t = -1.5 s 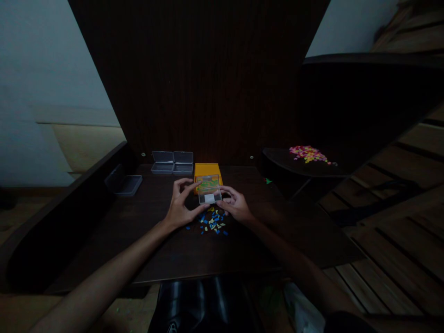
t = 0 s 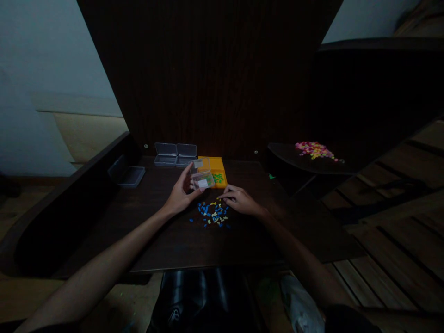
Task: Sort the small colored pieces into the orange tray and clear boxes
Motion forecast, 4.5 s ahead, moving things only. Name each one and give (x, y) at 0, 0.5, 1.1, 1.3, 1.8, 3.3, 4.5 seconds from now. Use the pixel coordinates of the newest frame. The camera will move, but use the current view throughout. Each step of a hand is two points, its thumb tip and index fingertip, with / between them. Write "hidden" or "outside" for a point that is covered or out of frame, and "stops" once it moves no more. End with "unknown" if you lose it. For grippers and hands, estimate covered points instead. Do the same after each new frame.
small clear hinged box with white label: (203, 177) (203, 177) (204, 177) (203, 177) (203, 177) (204, 177) (207, 187)
left hand: (206, 190)/(193, 162) (206, 191)/(194, 162) (206, 190)/(195, 163) (206, 191)/(195, 163) (206, 190)/(196, 163) (207, 191)/(196, 163) (211, 201)/(207, 174)
right hand: (225, 200)/(217, 199) (228, 198)/(221, 199) (226, 201)/(222, 202) (225, 201)/(222, 202) (224, 199)/(221, 199) (223, 201)/(220, 199) (213, 194)/(213, 192)

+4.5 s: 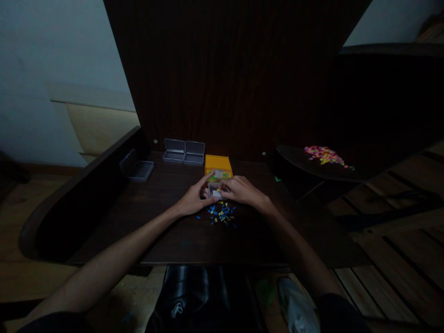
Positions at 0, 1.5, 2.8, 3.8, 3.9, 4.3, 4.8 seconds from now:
left hand: (219, 200)/(215, 173) (215, 196)/(212, 167) (211, 193)/(208, 165) (213, 196)/(211, 169) stops
right hand: (220, 193)/(220, 191) (230, 190)/(220, 190) (222, 198)/(223, 198) (222, 191)/(218, 191) stops

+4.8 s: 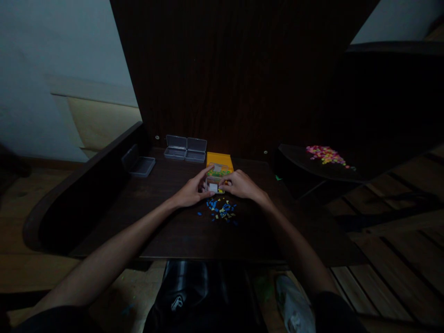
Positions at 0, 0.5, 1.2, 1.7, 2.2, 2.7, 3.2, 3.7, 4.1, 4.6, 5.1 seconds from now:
right hand: (221, 187)/(219, 187) (220, 190)/(218, 189) (217, 186)/(217, 187) (222, 184)/(216, 185) (225, 188)/(218, 189) (225, 200)/(223, 199) (223, 189)/(221, 191) (215, 186)/(210, 187) (221, 185)/(213, 186) (224, 187)/(217, 189) (224, 201)/(218, 201)

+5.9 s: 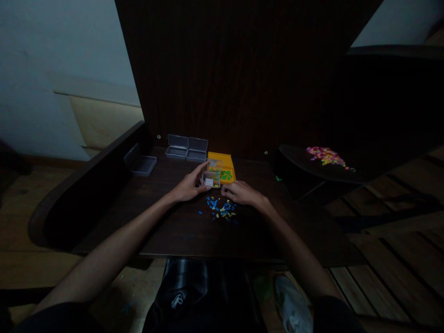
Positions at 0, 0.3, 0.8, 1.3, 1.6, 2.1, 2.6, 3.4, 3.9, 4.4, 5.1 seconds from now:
right hand: (225, 193)/(223, 195) (224, 185)/(223, 186) (219, 184)/(218, 185) (219, 193)/(216, 195) (217, 196)/(210, 198) (220, 197)/(216, 199) stops

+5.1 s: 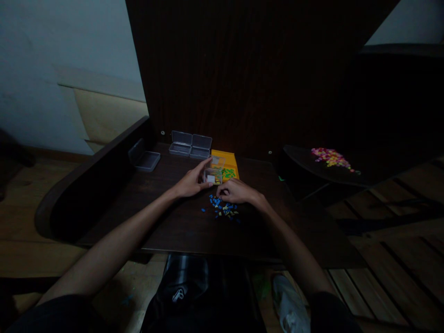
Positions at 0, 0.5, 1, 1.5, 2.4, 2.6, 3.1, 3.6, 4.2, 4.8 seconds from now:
right hand: (223, 198)/(218, 198) (222, 195)/(216, 195) (222, 195)/(219, 196) (222, 195)/(218, 196) (219, 194)/(217, 195) (221, 183)/(219, 182) (222, 183)/(217, 182) (224, 184)/(217, 183) (236, 203)/(232, 204) (235, 206)/(231, 206)

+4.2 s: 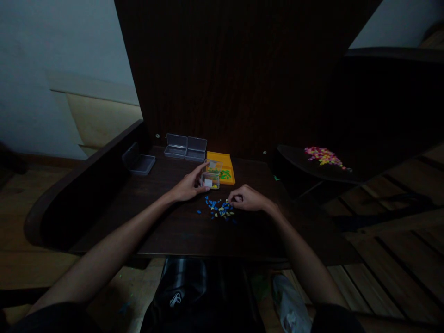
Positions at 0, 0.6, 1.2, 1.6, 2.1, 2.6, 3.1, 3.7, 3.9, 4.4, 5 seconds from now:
small yellow piece: hidden hidden hidden hidden hidden hidden hidden hidden hidden (226, 201) (231, 179)
right hand: (232, 204)/(229, 205) (231, 207)/(228, 207) (225, 192)/(224, 193) (218, 188)/(216, 188) (214, 186)/(210, 186) (213, 187)/(208, 187) (219, 185)/(208, 184) (232, 192)/(226, 192) (231, 201)/(228, 202) (229, 202)/(227, 202) (227, 185)/(225, 185)

